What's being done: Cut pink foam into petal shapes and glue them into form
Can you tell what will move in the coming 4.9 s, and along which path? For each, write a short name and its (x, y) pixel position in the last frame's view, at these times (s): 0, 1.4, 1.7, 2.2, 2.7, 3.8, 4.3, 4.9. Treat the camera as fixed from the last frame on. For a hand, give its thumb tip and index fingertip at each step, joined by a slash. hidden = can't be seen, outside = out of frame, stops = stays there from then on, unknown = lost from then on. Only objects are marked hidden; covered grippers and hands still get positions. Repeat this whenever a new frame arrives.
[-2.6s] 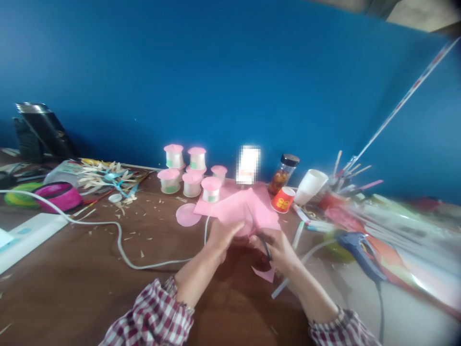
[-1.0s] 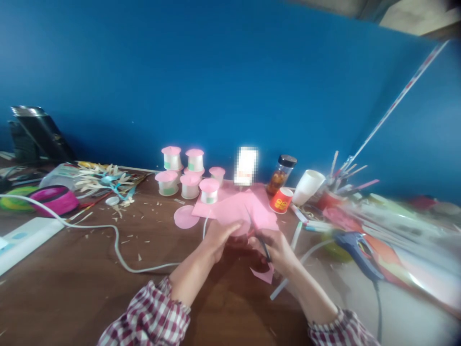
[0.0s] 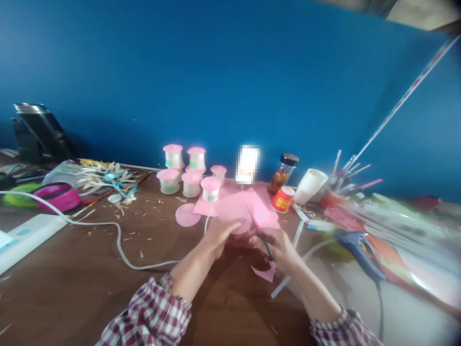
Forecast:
black-handled scissors: (260, 234) (261, 231) (261, 231) (264, 231) (265, 228) (283, 223) stops
pink foam piece with rounded edge: (239, 211) (240, 214) (241, 217) (243, 217) (246, 218) (254, 223) stops
left hand: (245, 219)/(241, 216) (247, 221)/(244, 219) (251, 225)/(249, 224) (254, 227)/(252, 227) (255, 230)/(253, 227) (254, 232)/(253, 228) (254, 227)/(250, 225) (255, 228)/(251, 228)
right hand: (251, 238)/(254, 244) (254, 232)/(253, 241) (255, 234)/(256, 243) (255, 233)/(260, 242) (257, 230)/(261, 239) (272, 220)/(272, 214) stops

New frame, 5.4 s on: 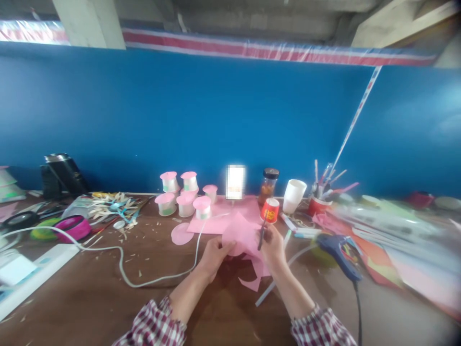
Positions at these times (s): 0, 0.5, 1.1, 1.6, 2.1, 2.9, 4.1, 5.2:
black-handled scissors: (262, 234) (264, 233) (264, 231) (250, 238) (247, 242) (238, 246) stops
pink foam piece with rounded edge: (241, 235) (242, 236) (241, 238) (227, 235) (227, 235) (224, 225) stops
left hand: (237, 241)/(235, 246) (239, 243)/(237, 250) (239, 243)/(236, 252) (227, 232)/(225, 233) (226, 232)/(224, 233) (227, 233)/(228, 234) stops
right hand: (254, 231)/(256, 227) (255, 230)/(257, 225) (253, 231)/(257, 226) (238, 243)/(241, 234) (238, 242)/(240, 235) (232, 249)/(234, 257) (230, 247)/(235, 258) (230, 246)/(236, 260)

